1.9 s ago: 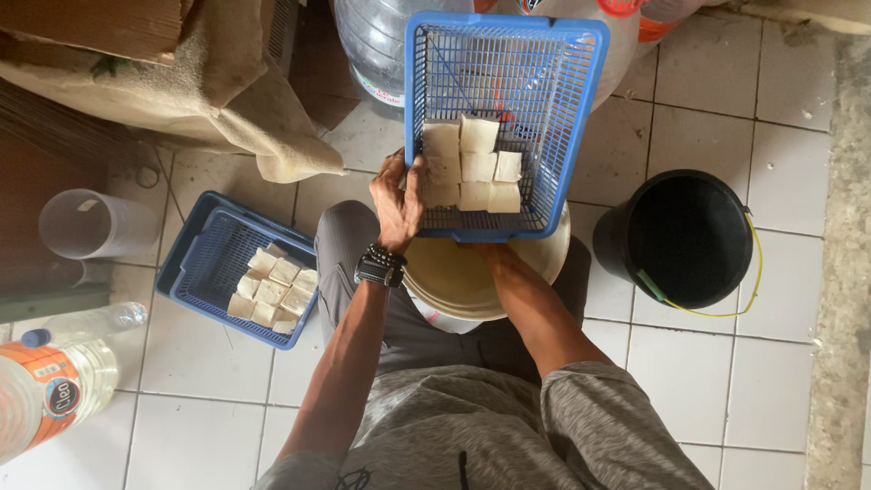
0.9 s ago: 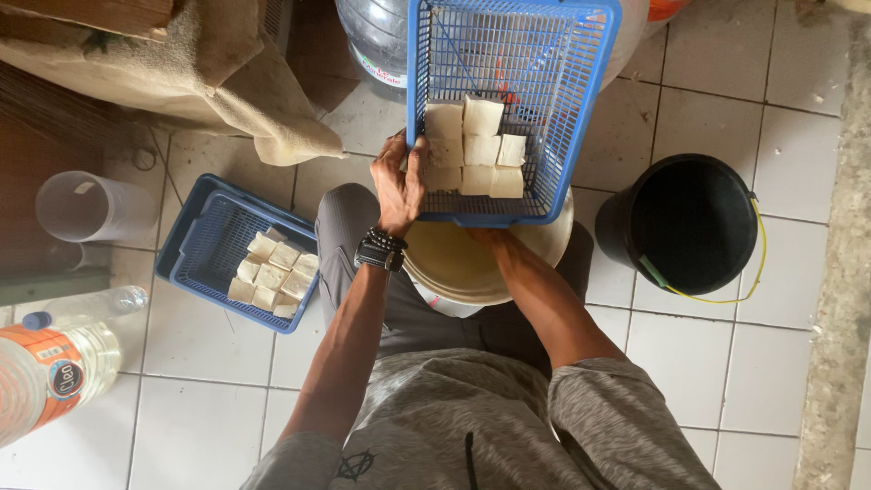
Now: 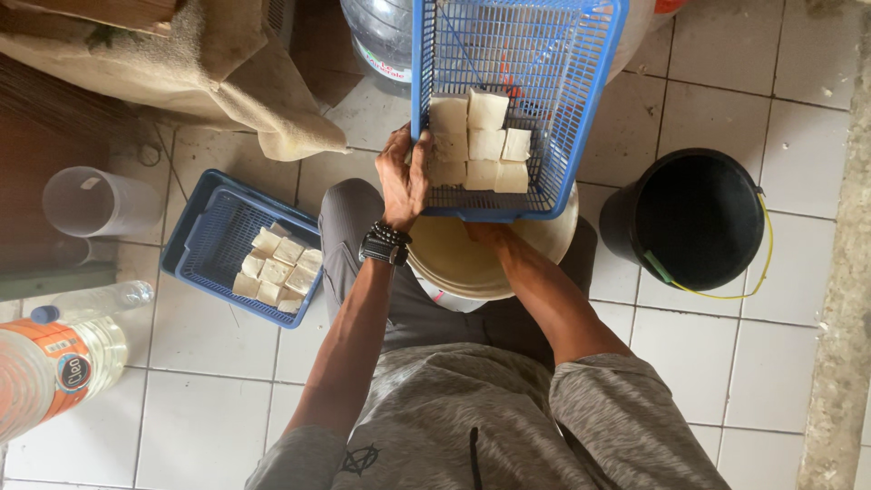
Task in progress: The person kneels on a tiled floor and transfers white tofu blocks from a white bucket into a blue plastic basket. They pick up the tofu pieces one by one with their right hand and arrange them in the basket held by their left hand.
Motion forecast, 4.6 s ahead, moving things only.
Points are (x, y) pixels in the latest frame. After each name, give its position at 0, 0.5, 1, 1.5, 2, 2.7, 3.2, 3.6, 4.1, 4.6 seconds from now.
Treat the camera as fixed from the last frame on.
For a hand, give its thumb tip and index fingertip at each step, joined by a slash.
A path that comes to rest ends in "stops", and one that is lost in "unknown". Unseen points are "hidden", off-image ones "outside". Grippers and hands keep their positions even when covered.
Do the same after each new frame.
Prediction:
white tofu block: hidden hidden (477, 269) (524, 111) (526, 113) (530, 113) (533, 113) (524, 110) (519, 120) (526, 117)
white tofu block: hidden hidden (461, 270) (546, 82) (543, 83) (550, 68) (451, 178) stops
right hand: (456, 209)/(451, 204) (458, 214)/(451, 207) (467, 282)/(452, 262) (534, 95)/(536, 83) (529, 91)/(537, 70) (541, 78)/(546, 52) (447, 190)/(449, 163) (524, 127)/(525, 99) (527, 120)/(525, 82) (524, 147)/(547, 111)

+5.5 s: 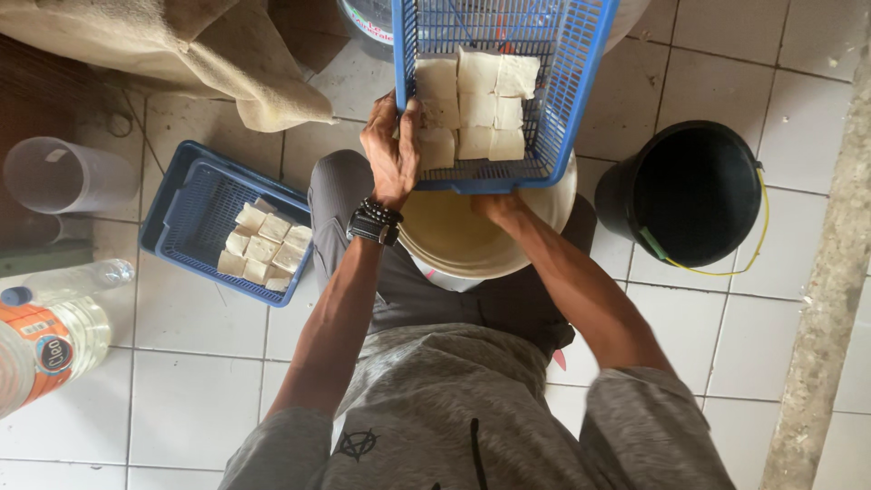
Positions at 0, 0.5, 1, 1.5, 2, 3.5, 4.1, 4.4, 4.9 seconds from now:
blue plastic basket: (499, 75) (512, 69) (520, 72) stops
left hand: (410, 102)/(410, 92) (414, 106)/(416, 96) (423, 112)/(424, 102) (422, 110)/(423, 103) (424, 112)/(424, 103) (424, 112)/(426, 105) (425, 111)/(424, 107) (424, 112)/(425, 111) (425, 110)/(425, 102)
right hand: (484, 211)/(486, 207) (471, 170)/(473, 163) (462, 156)/(464, 147) (465, 146)/(458, 138) (466, 140)/(449, 131) (403, 152)/(382, 148) (420, 125)/(411, 120) (424, 135)/(405, 127) (423, 140)/(403, 132)

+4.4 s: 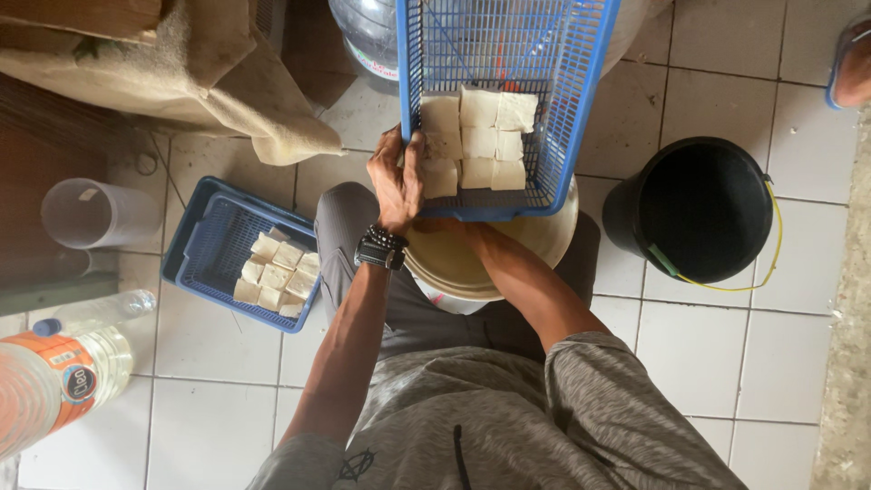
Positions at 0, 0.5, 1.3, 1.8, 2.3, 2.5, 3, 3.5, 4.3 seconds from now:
white tofu block: hidden hidden hidden hidden hidden (456, 231) (450, 238) (478, 190) (463, 180)
white tofu block: hidden hidden hidden hidden hidden hidden (460, 263) (498, 223) (510, 172)
right hand: (423, 159)/(404, 153) (423, 164)/(404, 158) (437, 145)/(418, 134) (435, 157)/(415, 144) (432, 166)/(416, 152) (442, 198)/(443, 174) (452, 249)/(446, 234) (480, 211)/(477, 184) (502, 169)/(499, 141)

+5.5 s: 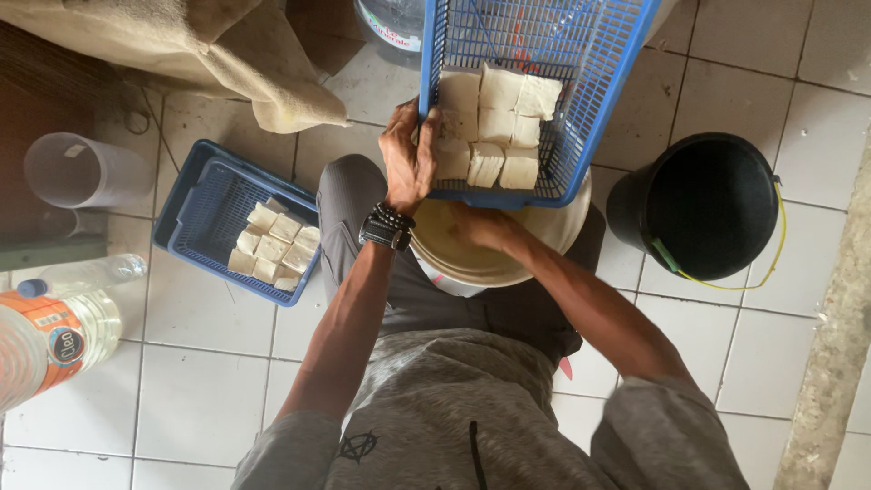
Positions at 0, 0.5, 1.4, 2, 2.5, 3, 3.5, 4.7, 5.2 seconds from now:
white tofu block: hidden hidden hidden hidden hidden (475, 254) (511, 128) (463, 133) (458, 130)
white tofu block: hidden hidden hidden hidden hidden (459, 248) (492, 151) (460, 115) (479, 114)
right hand: (452, 227)/(450, 208) (418, 224)/(414, 206) (421, 233)/(417, 216) (432, 237)/(428, 220) (449, 241)/(445, 224) (463, 254)/(455, 233) (508, 142)/(498, 120) (456, 115)/(472, 105) (479, 115)/(493, 102)

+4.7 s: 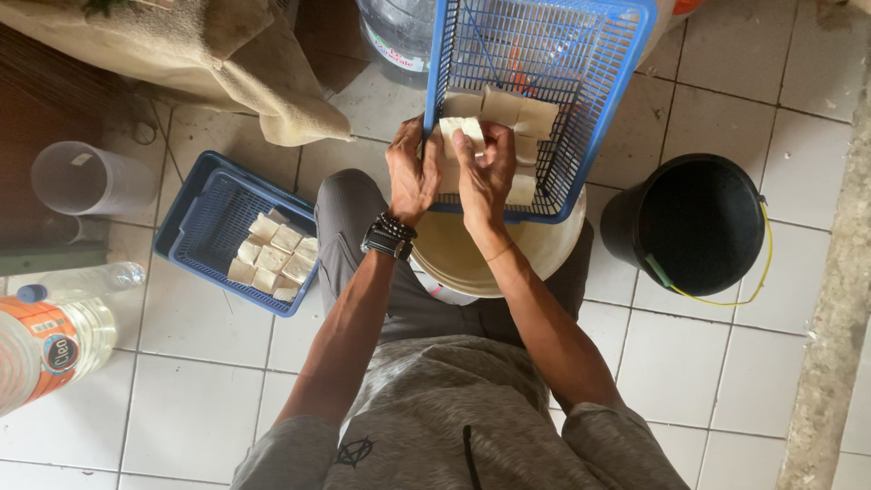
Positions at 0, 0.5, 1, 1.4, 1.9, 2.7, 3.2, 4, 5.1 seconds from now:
white tofu block: (461, 135) (479, 134) (456, 102) stops
right hand: (458, 135)/(473, 125) (480, 135)/(493, 123) (459, 109)/(452, 90) (491, 108)/(486, 84) (448, 252)/(438, 248) (422, 236)/(407, 225) (423, 240)/(406, 225) (428, 246)/(404, 224) (509, 161)/(522, 123)

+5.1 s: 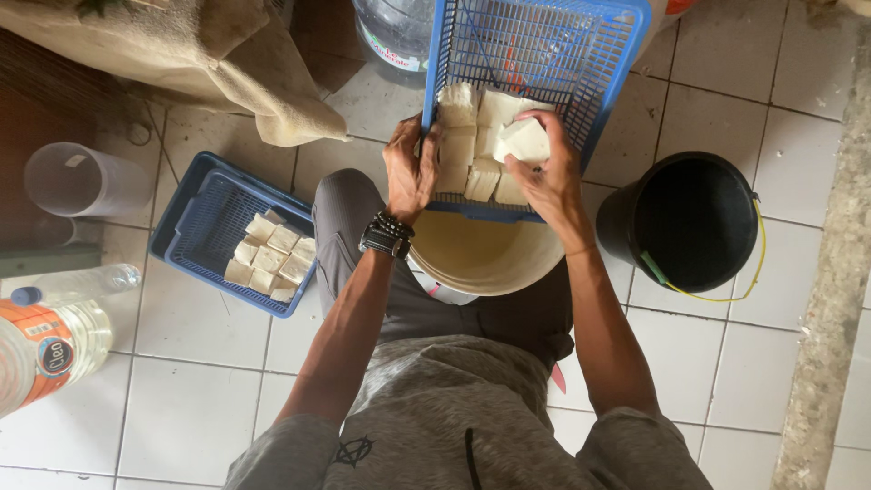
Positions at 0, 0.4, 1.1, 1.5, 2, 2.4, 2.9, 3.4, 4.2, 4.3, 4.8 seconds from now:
white tofu block: (509, 146) (491, 148) stops
white tofu block: (527, 139) (503, 144) (534, 153) (510, 109) (495, 115) stops
right hand: (504, 161)/(517, 123) (495, 160)/(500, 121) (538, 164)/(535, 132) (507, 115)/(501, 92) (522, 118)/(516, 90) (481, 272)/(480, 263) (475, 188)/(472, 176) (463, 211)/(458, 197) (439, 222)/(433, 205) (433, 224)/(426, 207) (430, 223)/(422, 203)

